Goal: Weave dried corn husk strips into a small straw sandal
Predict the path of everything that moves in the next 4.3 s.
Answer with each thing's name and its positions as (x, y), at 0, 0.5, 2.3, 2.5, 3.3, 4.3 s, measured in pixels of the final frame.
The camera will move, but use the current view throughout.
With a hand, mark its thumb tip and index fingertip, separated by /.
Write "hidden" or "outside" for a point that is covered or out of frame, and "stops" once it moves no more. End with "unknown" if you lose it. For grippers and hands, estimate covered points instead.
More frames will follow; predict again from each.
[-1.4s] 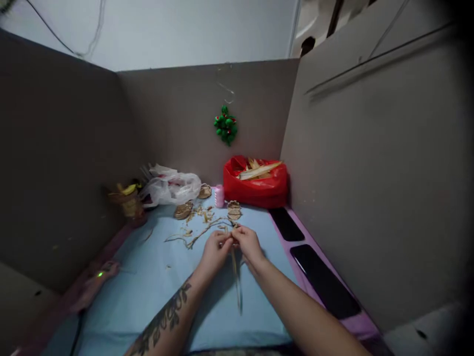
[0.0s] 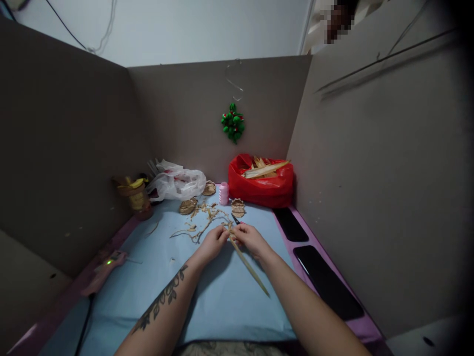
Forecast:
left hand: (229, 231)/(227, 239) (226, 229)/(225, 236) (236, 240)/(240, 238) (231, 236)/(235, 231) (230, 233)/(228, 241) (228, 229)/(227, 236)
right hand: (232, 230)/(234, 236) (226, 240)/(225, 242) unknown

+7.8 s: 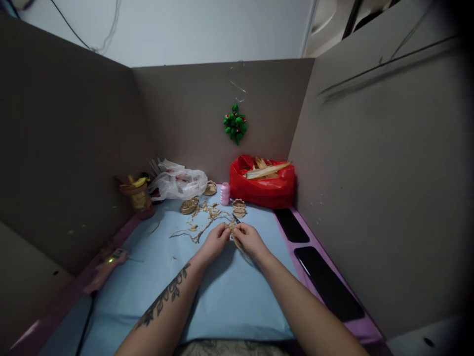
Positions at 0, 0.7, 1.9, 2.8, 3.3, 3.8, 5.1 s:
left hand: (231, 230)/(230, 237) (239, 235)/(236, 243) (228, 227)/(225, 235) (228, 232)/(231, 237) (236, 239)/(239, 240) (227, 230)/(231, 227) (228, 230)/(226, 235)
right hand: (233, 229)/(235, 234) (236, 230)/(237, 232) (227, 240)/(222, 240) (233, 233)/(236, 237) (237, 228)/(236, 233) unknown

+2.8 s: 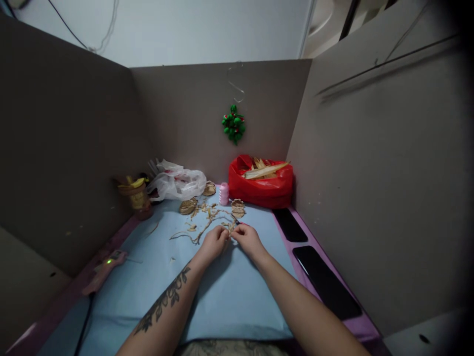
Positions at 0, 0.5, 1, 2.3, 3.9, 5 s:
left hand: (227, 232)/(230, 237) (235, 238)/(238, 240) (226, 230)/(230, 227) (227, 230)/(225, 235) (235, 242)/(240, 236) (227, 233)/(227, 239)

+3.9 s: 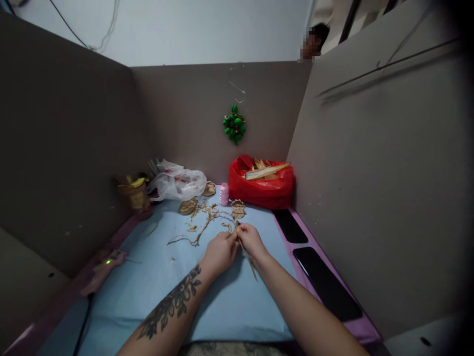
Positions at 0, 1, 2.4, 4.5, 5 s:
left hand: (236, 243)/(241, 237) (228, 234)/(227, 240) (228, 231)/(228, 236) unknown

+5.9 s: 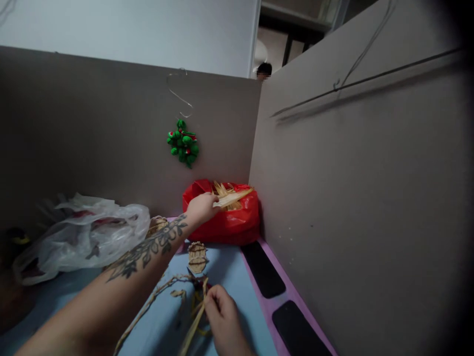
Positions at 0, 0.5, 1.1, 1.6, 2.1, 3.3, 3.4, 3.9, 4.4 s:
braided corn husk cord: (191, 281) (194, 280) (197, 279) (198, 278) (200, 305) (191, 333) (182, 334) (174, 340) (168, 347)
large dried corn husk: (232, 198) (208, 177) (206, 200) stops
dried corn husk strip: hidden hidden hidden (214, 181) (193, 270) outside outside outside (165, 335)
left hand: (220, 209)/(218, 205) (209, 188)/(205, 182) (231, 201)/(233, 202) (218, 173)/(217, 172) (196, 269)/(191, 272) (168, 338)/(165, 352) (174, 341)/(169, 349) (166, 351)/(167, 337) (167, 348)/(167, 351)

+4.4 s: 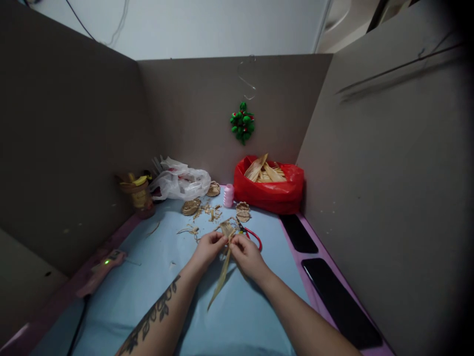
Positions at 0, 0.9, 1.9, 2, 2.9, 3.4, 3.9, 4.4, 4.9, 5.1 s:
braided corn husk cord: (230, 238) (237, 223) (233, 231) (234, 232) (237, 232) (230, 239) stops
dried corn husk strip: (228, 233) (249, 249) (222, 258) (230, 266) (229, 274) (243, 265) (236, 273) (236, 274) (239, 262) (236, 256)
left hand: (230, 238)/(228, 243) (171, 216)/(171, 220) (226, 247)/(228, 230) (225, 241)/(227, 233) (224, 242)/(226, 239) (229, 244)/(230, 244) (229, 241)/(229, 240) (227, 241)/(229, 238) (226, 244)/(228, 244) (227, 242)/(228, 244)
right hand: (231, 245)/(232, 250) (248, 228)/(249, 232) (233, 239)/(235, 243) (233, 240)/(235, 244) (236, 234)/(239, 241) (229, 240)/(233, 246) stops

